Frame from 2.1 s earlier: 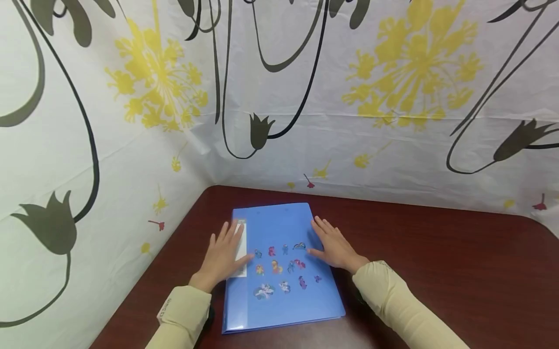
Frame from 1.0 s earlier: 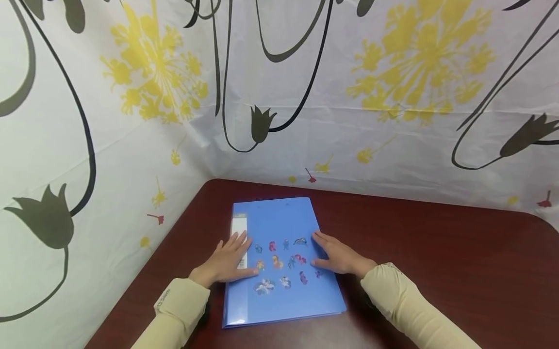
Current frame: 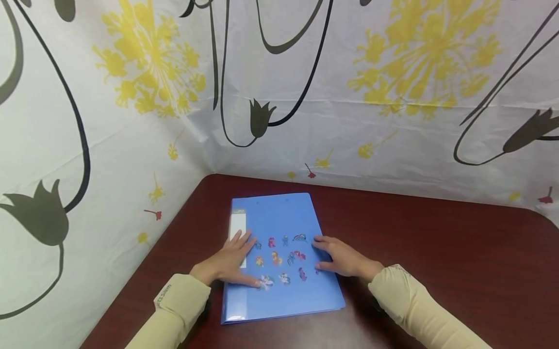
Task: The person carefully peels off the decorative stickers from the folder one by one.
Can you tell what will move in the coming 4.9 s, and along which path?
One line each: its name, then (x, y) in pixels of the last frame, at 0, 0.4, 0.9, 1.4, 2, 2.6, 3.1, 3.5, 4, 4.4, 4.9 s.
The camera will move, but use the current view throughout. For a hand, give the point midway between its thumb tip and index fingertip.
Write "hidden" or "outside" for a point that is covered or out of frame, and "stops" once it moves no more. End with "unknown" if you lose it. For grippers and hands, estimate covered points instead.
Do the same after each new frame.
right hand: (318, 256) (322, 265) (324, 270) (323, 270) (323, 269) stops

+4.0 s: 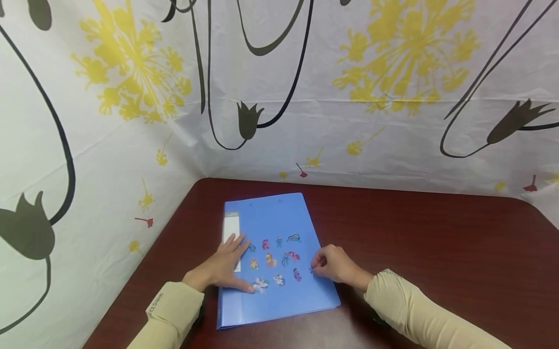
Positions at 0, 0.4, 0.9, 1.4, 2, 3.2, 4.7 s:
small purple pony sticker: (312, 269) (312, 270) (312, 270) (314, 266) (338, 243) (342, 239) (343, 237)
right hand: (319, 269) (320, 269) (321, 269) (323, 266) (348, 244) (352, 238) (304, 266)

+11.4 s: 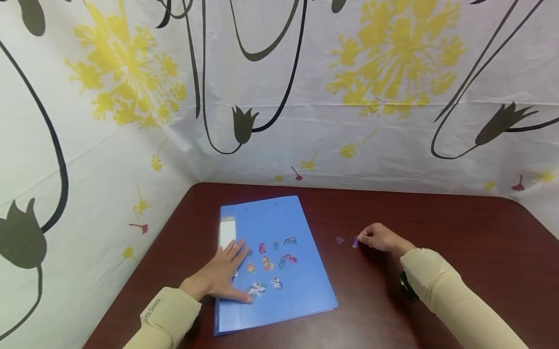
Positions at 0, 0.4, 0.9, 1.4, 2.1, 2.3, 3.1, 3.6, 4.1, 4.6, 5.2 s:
right hand: (364, 241) (363, 240) (364, 238) (364, 239) (337, 241) (328, 243) (297, 252) (292, 256) stops

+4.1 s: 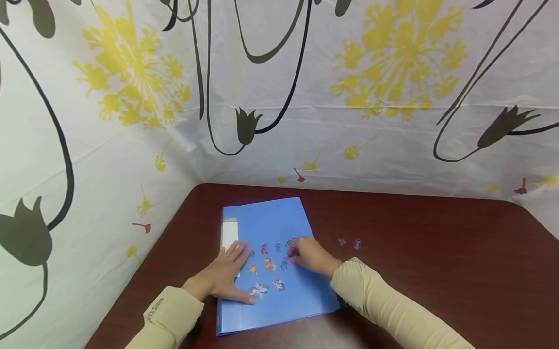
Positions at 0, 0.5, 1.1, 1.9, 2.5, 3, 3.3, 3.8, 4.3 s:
right hand: (293, 258) (294, 259) (294, 260) (295, 259) (295, 258) (296, 260) (297, 261) (299, 259) (307, 255)

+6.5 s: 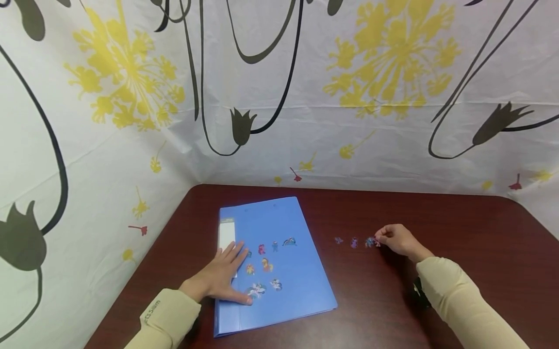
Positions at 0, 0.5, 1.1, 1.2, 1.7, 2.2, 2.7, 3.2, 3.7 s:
right hand: (382, 239) (383, 239) (384, 241) (384, 242) (377, 238) (335, 233) (307, 237) (300, 239) (299, 241)

